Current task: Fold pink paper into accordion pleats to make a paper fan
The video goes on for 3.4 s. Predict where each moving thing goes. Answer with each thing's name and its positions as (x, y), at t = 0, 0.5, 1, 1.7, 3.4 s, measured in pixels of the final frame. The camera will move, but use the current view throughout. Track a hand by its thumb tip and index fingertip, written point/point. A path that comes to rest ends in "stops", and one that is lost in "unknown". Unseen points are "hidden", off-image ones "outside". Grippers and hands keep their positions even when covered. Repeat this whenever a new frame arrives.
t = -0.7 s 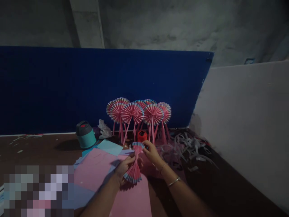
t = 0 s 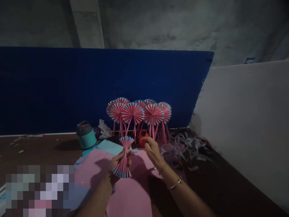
pleated pink paper with blue edges: (125, 156) (122, 154) (123, 159) (116, 160) (127, 158)
left hand: (127, 151)/(127, 152) (124, 150)/(124, 151) (123, 155)/(124, 158) (116, 157)/(116, 160) (129, 153)/(128, 155)
right hand: (147, 145)/(141, 139) (139, 153)/(136, 154) (138, 159)/(129, 150) (139, 134)/(137, 136) (135, 161)/(133, 159)

